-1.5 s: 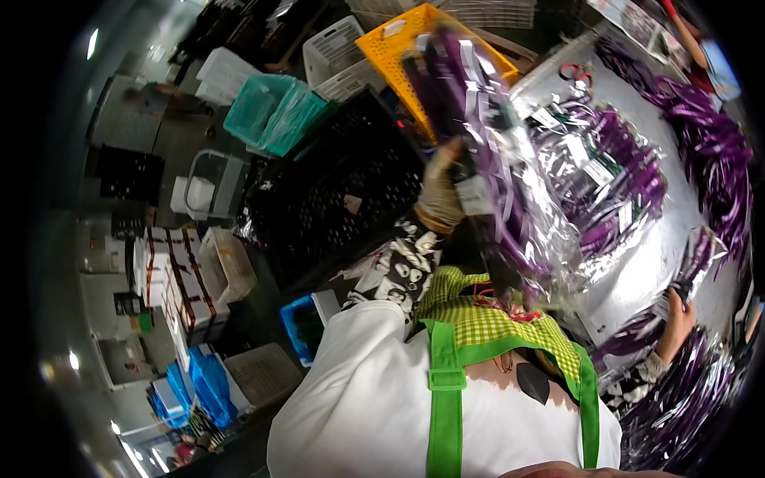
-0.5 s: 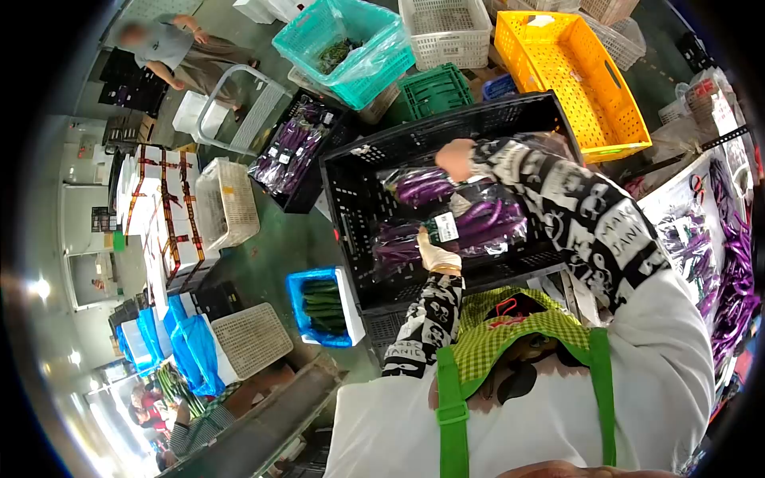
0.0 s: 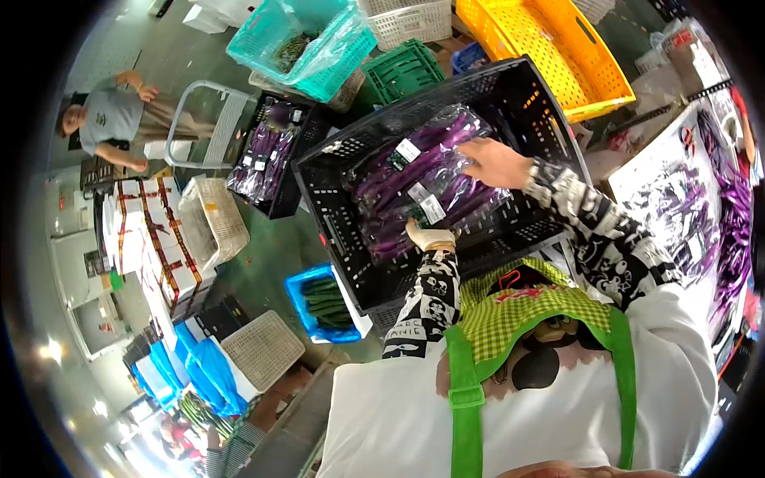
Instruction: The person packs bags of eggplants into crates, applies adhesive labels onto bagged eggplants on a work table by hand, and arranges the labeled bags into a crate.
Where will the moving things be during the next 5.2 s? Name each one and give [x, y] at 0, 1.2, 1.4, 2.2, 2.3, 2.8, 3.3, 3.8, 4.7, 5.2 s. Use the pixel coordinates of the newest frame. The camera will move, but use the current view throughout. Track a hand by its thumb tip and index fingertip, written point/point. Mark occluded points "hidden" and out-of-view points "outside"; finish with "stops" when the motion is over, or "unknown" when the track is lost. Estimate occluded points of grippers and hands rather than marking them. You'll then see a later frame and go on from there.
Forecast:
black crate full of bagged eggplants: [273, 155] [273, 155] [273, 155] [273, 155] [273, 155] [273, 155] [273, 155] [271, 169] [296, 192] [295, 197]
left hand: [412, 212]/[429, 216] [492, 200]/[471, 169] [487, 198]/[473, 168] [341, 319]/[347, 330] [343, 338]/[345, 346] [371, 350]/[364, 347] [324, 291]/[322, 287] [295, 213]/[293, 210] [342, 216]/[343, 215] [333, 241]/[334, 242]
right hand: [467, 172]/[460, 150] [580, 264]/[583, 238] [572, 270]/[574, 247] [569, 241]/[568, 242] [542, 247]/[541, 244] [391, 245]/[383, 229] [301, 194]/[292, 158] [308, 189]/[294, 154] [307, 188]/[291, 157] [281, 172]/[258, 157]

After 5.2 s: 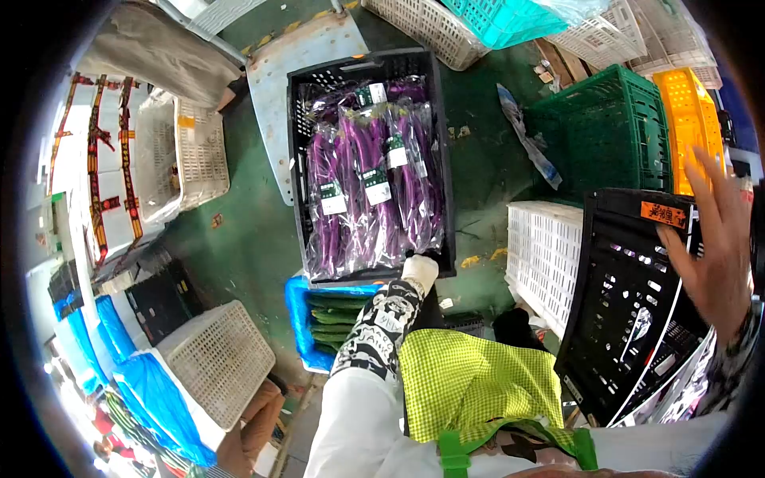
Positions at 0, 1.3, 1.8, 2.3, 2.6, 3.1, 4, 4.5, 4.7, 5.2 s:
black crate full of bagged eggplants: [371, 167] [400, 175] [419, 175] stops
bag of eggplants: hidden hidden hidden hidden hidden hidden hidden [713, 310] [713, 310] [729, 318]
left hand: [428, 269]/[426, 270] [377, 270]/[373, 273] [366, 256]/[363, 258] [398, 284]/[390, 287] [441, 244]/[431, 247] [635, 208]/[598, 185] [602, 211]/[576, 181] [647, 258]/[655, 237] [662, 280]/[678, 263] [726, 291]/[723, 276]
right hand: [678, 227]/[681, 156] [476, 169]/[479, 169] [487, 194]/[484, 199] [391, 288]/[389, 283] [490, 311]/[480, 301] [668, 337]/[655, 318] [657, 363]/[655, 354] [713, 324]/[707, 323] [718, 303]/[709, 305] [731, 315]/[729, 313]

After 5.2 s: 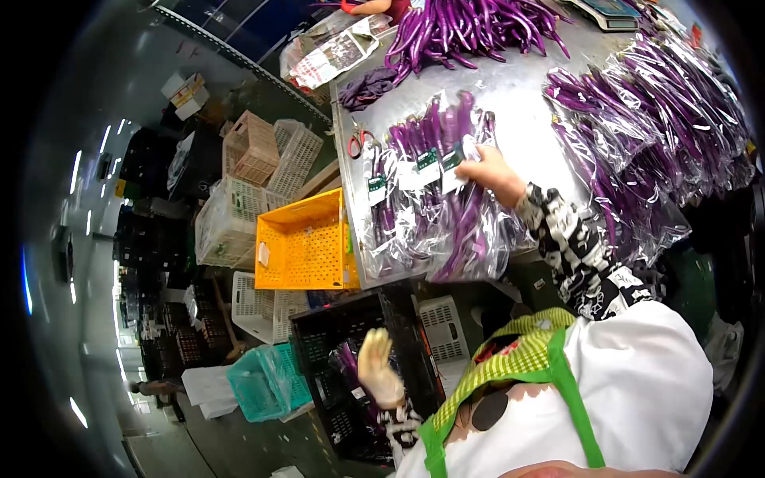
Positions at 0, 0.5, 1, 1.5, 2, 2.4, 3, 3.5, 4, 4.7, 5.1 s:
bag of eggplants: [464, 185] [387, 264] [369, 246] [371, 226] [374, 237] [362, 283] [359, 384] [398, 383] [397, 392] [396, 369] hidden
bag of eggplants: hidden [427, 181] [448, 172] [402, 169] [383, 185] [342, 257] [344, 378] [363, 386] hidden hidden hidden
bag of eggplants: hidden [489, 166] [489, 166] [489, 166] [496, 165] [502, 165] [378, 188] [346, 343] [384, 373] stops
bag of eggplants: hidden hidden hidden hidden hidden hidden hidden hidden hidden [393, 191] [448, 168]
left hand: [375, 351]/[369, 332] [368, 262]/[379, 250] [326, 251]/[354, 229] [343, 231]/[364, 207] [348, 232]/[364, 218] [327, 291]/[335, 279] [351, 408]/[346, 398] [387, 400]/[389, 390] [390, 381]/[392, 372] [405, 359]/[377, 362] [349, 286]/[333, 276]
right hand: [459, 170]/[460, 167] [401, 175]/[436, 143] [433, 167]/[460, 155] [403, 183]/[405, 170] [487, 169]/[506, 166] [500, 144]/[499, 145] [402, 216]/[388, 200] [342, 348]/[329, 344] [380, 374]/[362, 375] [359, 272]/[346, 247] [438, 169]/[451, 168]

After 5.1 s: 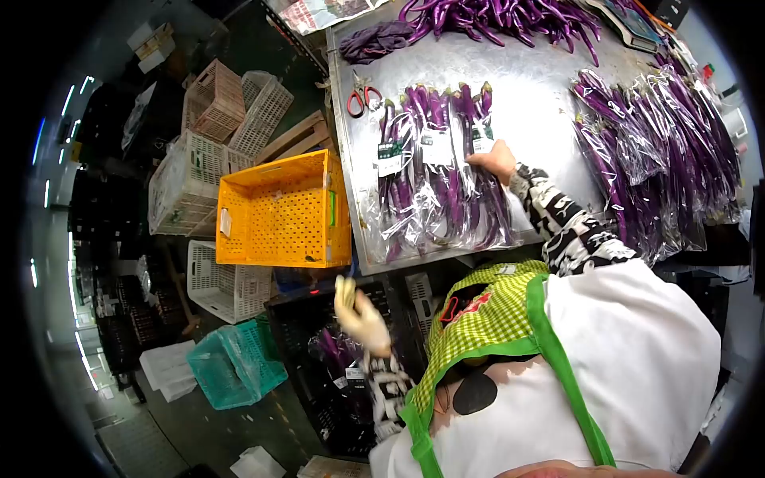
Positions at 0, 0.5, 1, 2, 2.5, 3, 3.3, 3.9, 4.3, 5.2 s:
bag of eggplants: [484, 161] [530, 147] [534, 136] [347, 223] [357, 420] [354, 397] [355, 399] [333, 390] hidden hidden
bag of eggplants: [397, 173] [407, 170] [386, 161] [380, 302] [408, 402] [412, 388] [411, 383] [414, 391] [408, 396] hidden
bag of eggplants: [439, 165] [439, 165] [439, 165] [375, 241] [389, 389] [393, 384] [395, 379] [392, 388] hidden hidden
left hand: [362, 294]/[342, 281] [423, 158]/[397, 160] [383, 148]/[385, 153] [387, 307]/[377, 288] [400, 416]/[401, 397] [405, 407]/[416, 383] [407, 399]/[412, 383] [412, 398]/[415, 387] [395, 391]/[374, 394] [430, 313]/[418, 303]
right hand: [469, 159]/[480, 160] [525, 146]/[521, 148] [520, 135]/[515, 136] [394, 211]/[370, 211] [365, 399]/[363, 394] [369, 380]/[360, 375] [376, 381]/[371, 378] [358, 397]/[338, 406] [364, 387]/[346, 389] [604, 257]/[601, 261]

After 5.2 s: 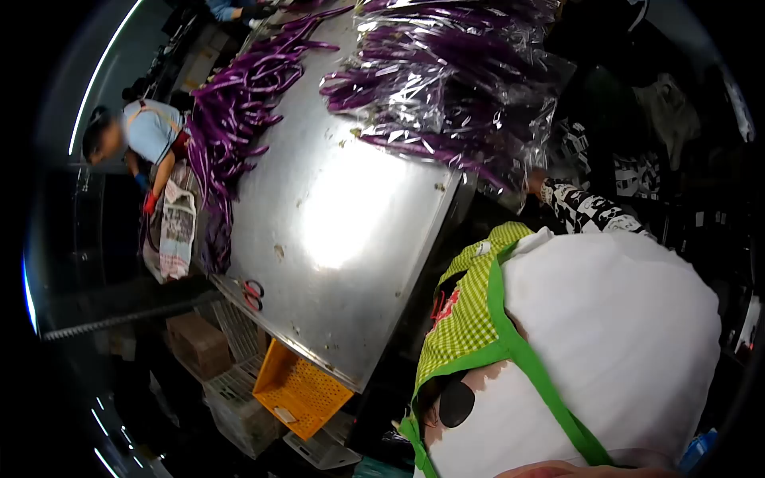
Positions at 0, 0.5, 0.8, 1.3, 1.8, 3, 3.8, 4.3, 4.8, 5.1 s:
strip of adhesive labels: hidden hidden hidden [583, 197] [583, 269] [438, 266] [436, 291] [383, 292] [391, 297] [413, 326]
bag of eggplants: [436, 153] [436, 153] [436, 153] [436, 153] [436, 153] [413, 160] [342, 264] [324, 277] [324, 277] [342, 265]
green and white label: hidden hidden hidden hidden hidden hidden hidden [380, 285] [355, 285] [345, 260]
left hand: [402, 388]/[391, 387] [442, 248]/[442, 239] [455, 230]/[454, 219] [473, 151]/[485, 152] [551, 260]/[558, 200] [435, 256]/[430, 232] [434, 285]/[442, 284] [376, 282]/[380, 276] [399, 315]/[406, 321] [415, 338]/[406, 343]
right hand: [514, 173]/[516, 179] [519, 137]/[518, 142] [526, 135]/[524, 137] [604, 219]/[598, 211] [601, 299]/[598, 284] [469, 185]/[470, 193] [395, 276]/[403, 281] [369, 291]/[358, 282] [332, 279]/[333, 274] [326, 256]/[317, 232]

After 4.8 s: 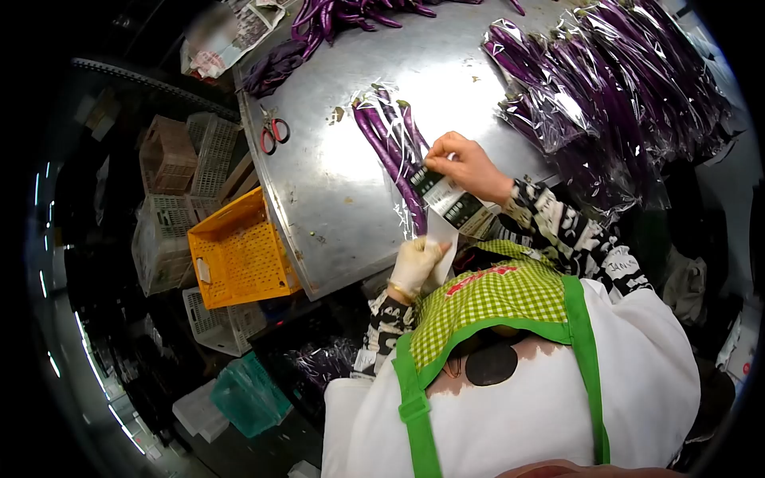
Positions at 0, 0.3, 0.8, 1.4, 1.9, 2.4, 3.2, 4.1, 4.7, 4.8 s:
strip of adhesive labels: [460, 221] [462, 260] [439, 236] [537, 238] [532, 257] [468, 208] [463, 214] [458, 217] [472, 218] [486, 243]
bag of eggplants: [400, 161] [407, 164] [356, 196] stops
bag of eggplants: hidden hidden hidden [618, 101] [432, 148] [420, 147] stops
green and white label: [435, 188] [408, 163] [353, 196] stops
green and white label: hidden hidden hidden hidden hidden [453, 189] [451, 201] [445, 206] [441, 172] [433, 155]
left hand: [446, 242]/[444, 254] [457, 272]/[443, 272] [435, 221]/[429, 218] [515, 248]/[519, 236] [520, 261]/[531, 235] [438, 179]/[434, 176] [435, 192]/[437, 198] [435, 195]/[433, 198] [466, 232]/[461, 241] [474, 255]/[459, 259]
right hand: [428, 165]/[427, 163] [399, 145]/[407, 121] [519, 105]/[533, 77] [618, 91]/[621, 96] [426, 192]/[439, 152] [460, 174]/[448, 166] [444, 185]/[443, 179] [443, 190]/[436, 181] [429, 149]/[433, 147] [422, 140]/[429, 134]

